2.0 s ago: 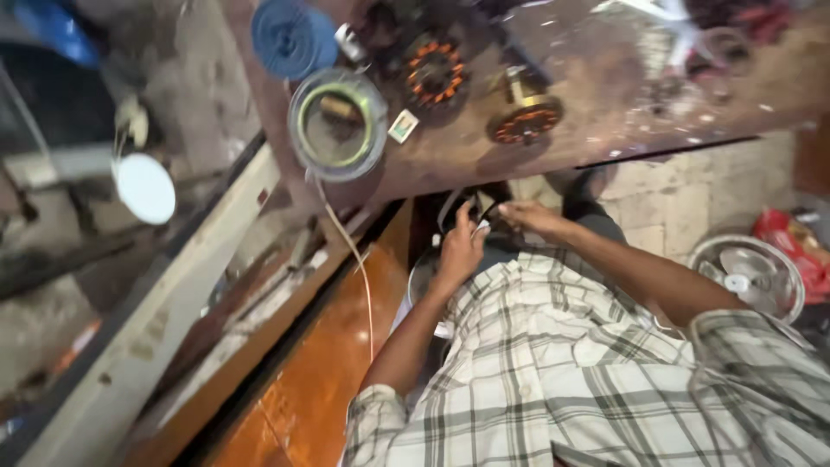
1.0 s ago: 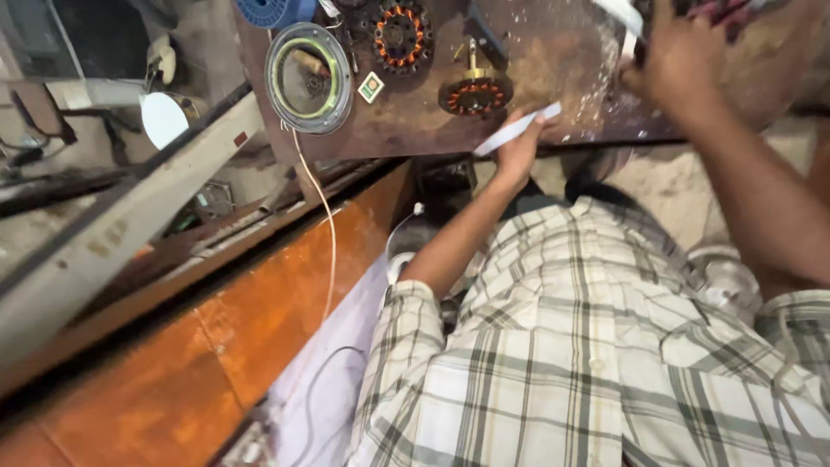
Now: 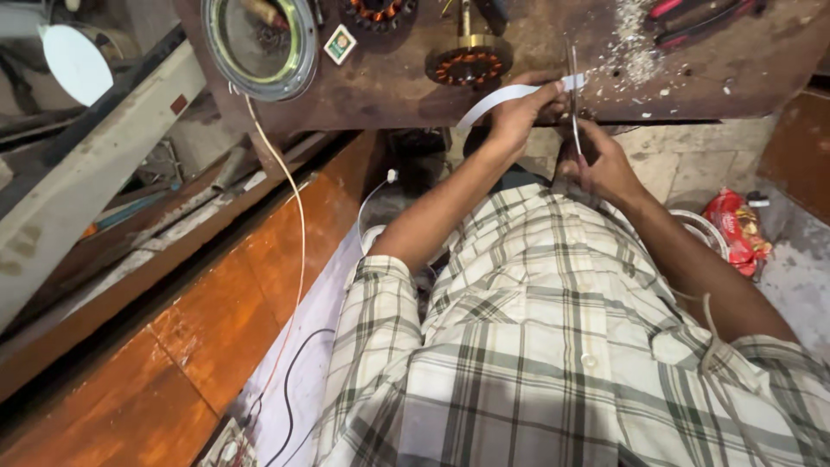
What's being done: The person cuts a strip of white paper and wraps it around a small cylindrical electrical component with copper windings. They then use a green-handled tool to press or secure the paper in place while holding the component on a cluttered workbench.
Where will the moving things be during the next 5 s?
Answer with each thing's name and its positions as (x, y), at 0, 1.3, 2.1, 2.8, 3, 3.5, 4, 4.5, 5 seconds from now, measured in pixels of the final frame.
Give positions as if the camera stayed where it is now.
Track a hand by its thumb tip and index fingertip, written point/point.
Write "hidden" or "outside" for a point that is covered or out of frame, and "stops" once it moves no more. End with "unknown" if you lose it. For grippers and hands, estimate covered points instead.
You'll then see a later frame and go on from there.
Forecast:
scissors with maroon handles: (575, 119) (572, 121) (567, 119) (568, 123) (573, 119) (569, 130) (565, 125) (565, 123) (614, 135)
left hand: (565, 73)/(566, 65) (565, 76)/(566, 64) (561, 74)/(564, 63) (563, 76)/(563, 63) (556, 73)/(559, 60) (557, 79)/(562, 65) (559, 80)/(560, 68) (555, 81)/(556, 70) (588, 65)/(593, 45)
right hand: (558, 170)/(566, 125) (550, 167)/(560, 117) (549, 168)/(560, 120) (547, 167)/(558, 116) (550, 167)/(561, 119) (547, 169)/(560, 119) (543, 169)/(558, 115) (542, 169)/(556, 117) (570, 157)/(608, 100)

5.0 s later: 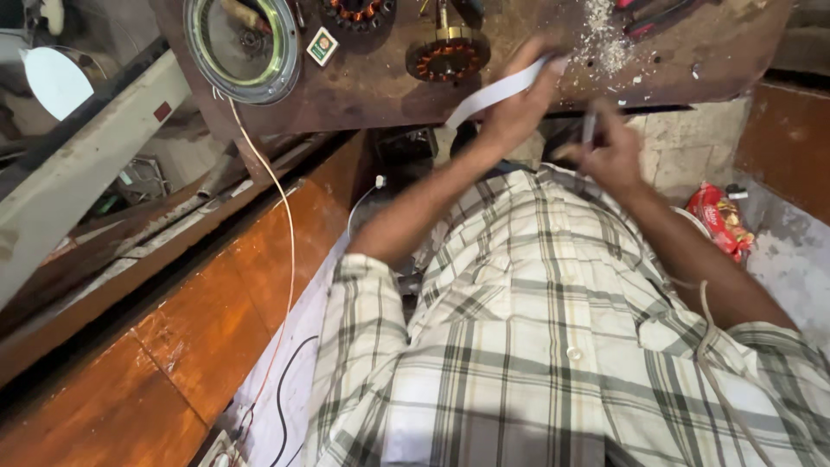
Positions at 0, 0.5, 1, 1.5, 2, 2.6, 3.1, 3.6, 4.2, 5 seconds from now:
copper-wound stator with metal shaft: (447, 54) (447, 54) (447, 54) (468, 48) (492, 65) (483, 57) (480, 62) (482, 60) (488, 63) (481, 80)
long white paper strip: (501, 90) (617, 20) (579, 19) (579, 19) (579, 19) (579, 19) (579, 19) (579, 19) (579, 19) hidden
scissors with maroon handles: (590, 123) (664, 27) outside outside outside outside outside outside hidden hidden
small white paper piece: hidden hidden hidden (549, 62) (540, 59) (511, 66) (514, 64) (513, 73) (522, 75) (501, 88)
left hand: (562, 60)/(566, 41) (661, 31)/(670, 47) (498, 82)/(490, 62) (466, 57)/(456, 24) (487, 74)/(478, 39) (503, 68)/(503, 60) (503, 74)/(504, 63) (506, 76)/(505, 69) (500, 84)/(485, 46) (492, 95)/(486, 71)
right hand: (552, 151)/(584, 94) (660, 42)/outside (601, 85)/(597, 67) (567, 83)/(560, 52) (551, 73)/(551, 54) (521, 67)/(517, 61) (522, 68)/(520, 61) (520, 72)/(517, 66) (531, 78)/(530, 63) (523, 91)/(513, 90)

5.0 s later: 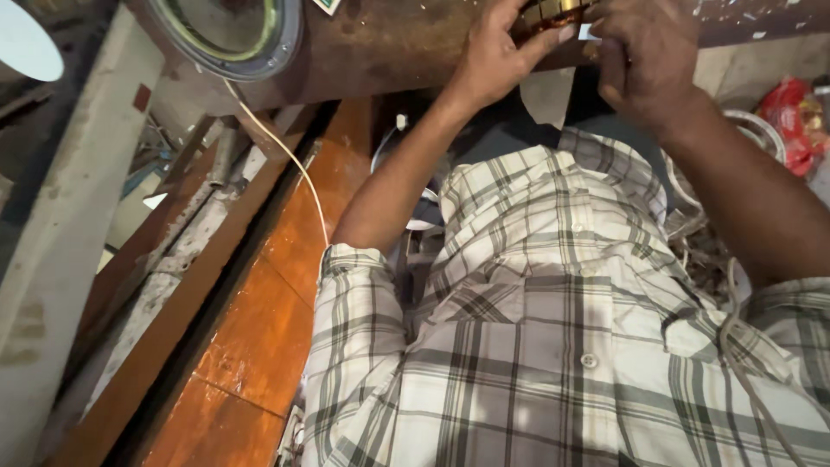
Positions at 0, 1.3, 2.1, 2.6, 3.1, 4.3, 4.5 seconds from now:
copper-wound stator with metal shaft: (552, 12) (560, 23) (549, 33) (563, 28) (553, 18) (588, 17) (589, 8)
left hand: (565, 31)/outside (571, 44)/(566, 11) (578, 39)/(575, 22) (569, 51)/(570, 5) (566, 50)/(565, 6) (571, 49)/outside (574, 42)/outside

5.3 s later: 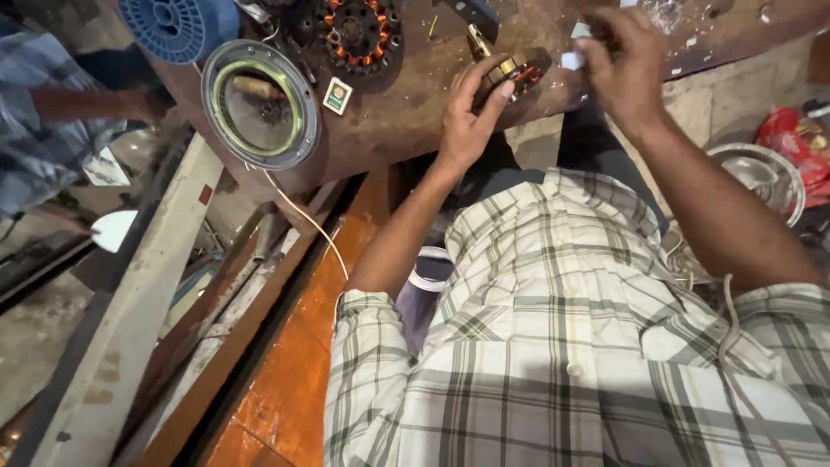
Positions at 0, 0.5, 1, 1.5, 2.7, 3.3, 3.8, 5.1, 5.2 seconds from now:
copper-wound stator with metal shaft: (511, 75) (507, 79) (502, 81) (501, 88) (510, 77) (515, 81) (518, 83) (500, 108) (499, 108)
small white paper piece: (571, 60) (549, 57) (531, 78) (526, 82) (513, 99) (516, 94) (520, 114) (509, 104) (511, 103)
left hand: (508, 88)/(497, 59) (523, 87)/(510, 58) (527, 87)/(525, 79) (527, 91)/(518, 76) (520, 88)/(508, 58) (519, 98)/(508, 70) (520, 102)/(508, 74) (514, 115)/(510, 100) (514, 115)/(510, 99)
right hand: (569, 53)/(576, 21) (556, 56)/(561, 52) (542, 76)/(538, 69) (548, 88)/(533, 76) (530, 94)/(522, 99) (535, 92)/(526, 99) (536, 106)/(534, 105) (529, 101)/(518, 109) (537, 102)/(519, 106)

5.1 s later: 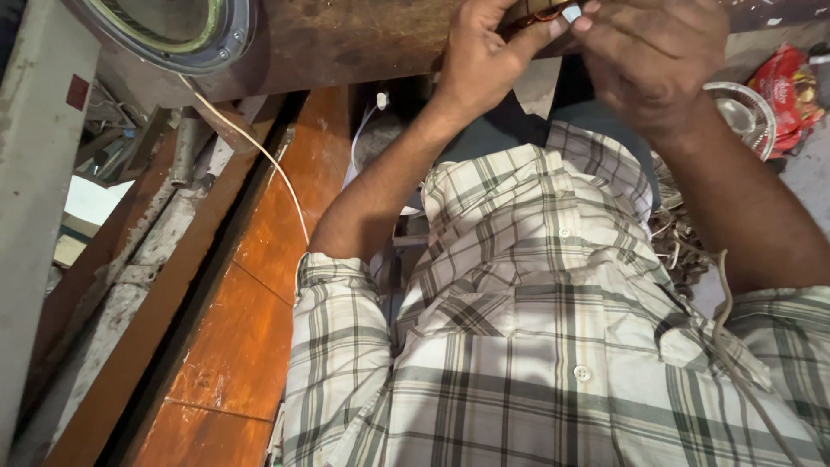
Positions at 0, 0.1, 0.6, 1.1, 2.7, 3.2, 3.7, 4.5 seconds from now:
copper-wound stator with metal shaft: (542, 9) (541, 9) (549, 1) outside hidden hidden outside outside
small white paper piece: (572, 13) (574, 11) (587, 8) outside hidden hidden hidden outside
green-handled screwdriver: hidden hidden hidden hidden (666, 68) (695, 31) (695, 126) outside
wooden drawer: hidden hidden hidden hidden (690, 115) (699, 86) (699, 86) hidden
left hand: (560, 23)/outside (561, 24)/outside (563, 18)/outside outside unknown
right hand: (600, 13)/(586, 25) (609, 16)/(587, 21) (642, 15)/(621, 24) outside (615, 147)/(622, 143) (661, 26)/(669, 32) (719, 90)/(693, 95) outside

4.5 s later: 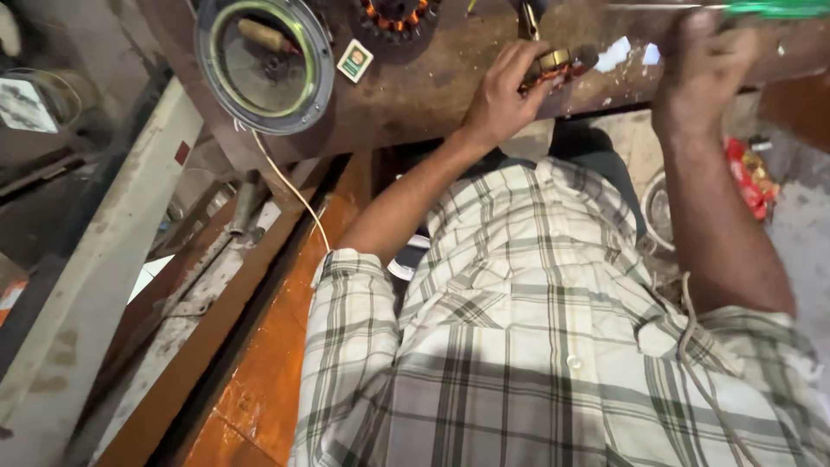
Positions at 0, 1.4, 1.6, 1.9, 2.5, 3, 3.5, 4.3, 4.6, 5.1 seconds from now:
copper-wound stator with metal shaft: (555, 67) (545, 75) (544, 75) (527, 80) (527, 83) (530, 82) (532, 80) (526, 144) (525, 140) (534, 126)
small white paper piece: (651, 54) hidden hidden hidden (566, 81) (544, 91) (545, 84) hidden hidden hidden
green-handled screwdriver: (733, 8) (611, 51) (597, 88) hidden hidden hidden hidden hidden hidden hidden
left hand: (555, 75)/(548, 40) (544, 91)/(546, 56) (544, 90)/(543, 54) (534, 90)/(531, 53) (533, 98)/(526, 60) (529, 97)/(526, 67) (534, 93)/(531, 69) (530, 172)/(522, 134) (530, 163)/(523, 129) (532, 139)/(529, 111)
right hand: (687, 15)/(686, 26) (598, 62)/(606, 52) (583, 83)/(580, 78) unknown

